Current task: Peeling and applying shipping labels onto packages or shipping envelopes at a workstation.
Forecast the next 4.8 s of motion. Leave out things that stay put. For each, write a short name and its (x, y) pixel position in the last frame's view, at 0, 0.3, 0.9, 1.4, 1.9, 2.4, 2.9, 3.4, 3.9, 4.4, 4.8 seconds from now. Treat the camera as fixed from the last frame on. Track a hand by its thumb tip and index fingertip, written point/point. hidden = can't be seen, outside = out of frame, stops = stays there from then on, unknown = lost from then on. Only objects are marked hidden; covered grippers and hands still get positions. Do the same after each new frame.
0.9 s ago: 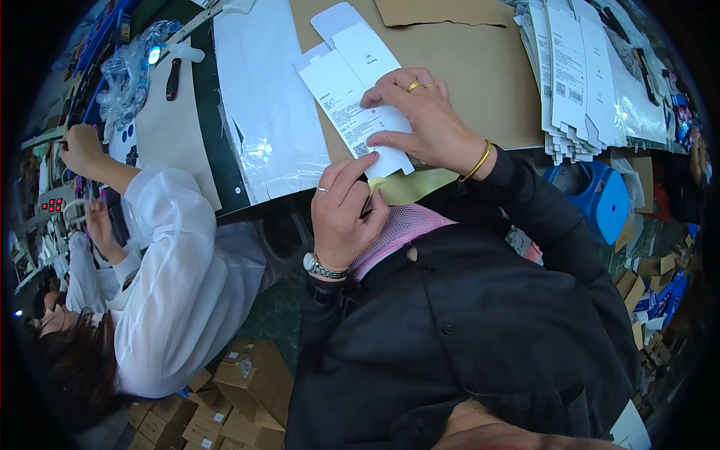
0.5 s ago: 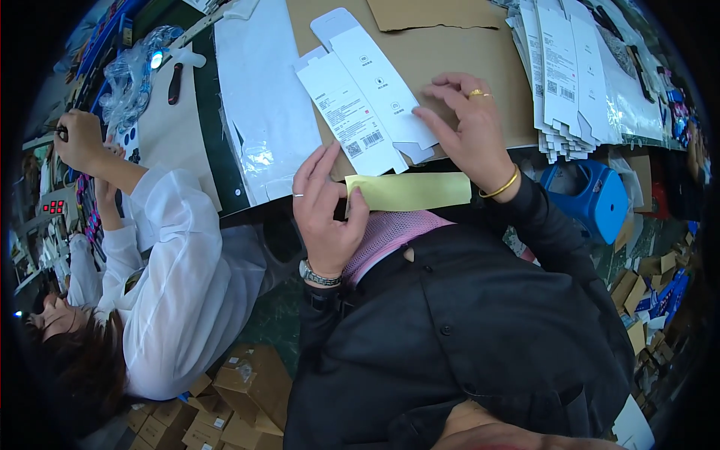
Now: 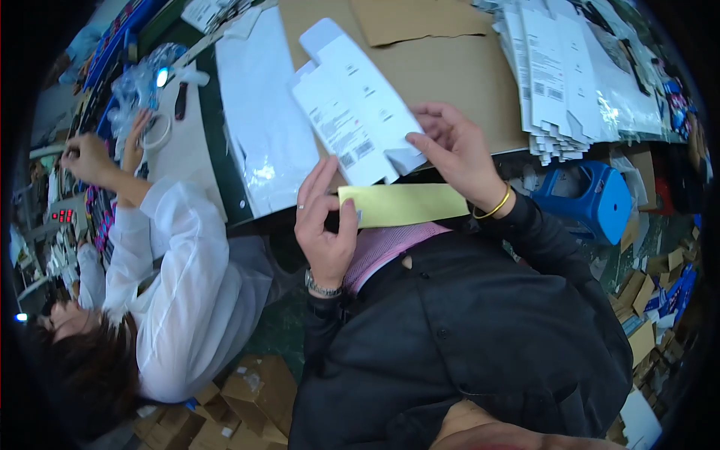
flat white printed carton: (353, 110) (435, 44) (555, 64) stops
yellow label backing strip: (402, 204) (381, 200) (384, 195) (363, 187) (367, 179) (372, 176) (370, 183) (361, 187) (366, 187) (373, 182) (380, 187)
left hand: (348, 201)/(343, 209) (337, 206)/(340, 211) (339, 198)/(346, 199) (362, 194)/(363, 196) (357, 184)/(366, 182) (358, 184)/(357, 151) (349, 185)/(355, 162) (337, 187)/(349, 165) (346, 182)/(354, 165) (356, 181)/(369, 160) (372, 188)/(383, 161)
right hand: (408, 139)/(405, 117) (496, 109)/(493, 85) (530, 124)/(534, 107) (388, 202)/(379, 188) (387, 203)/(378, 191) (384, 203)/(376, 191) (385, 202)/(376, 185) (375, 205)/(368, 188) (378, 198)/(371, 185) (387, 198)/(378, 184) (393, 201)/(386, 187)

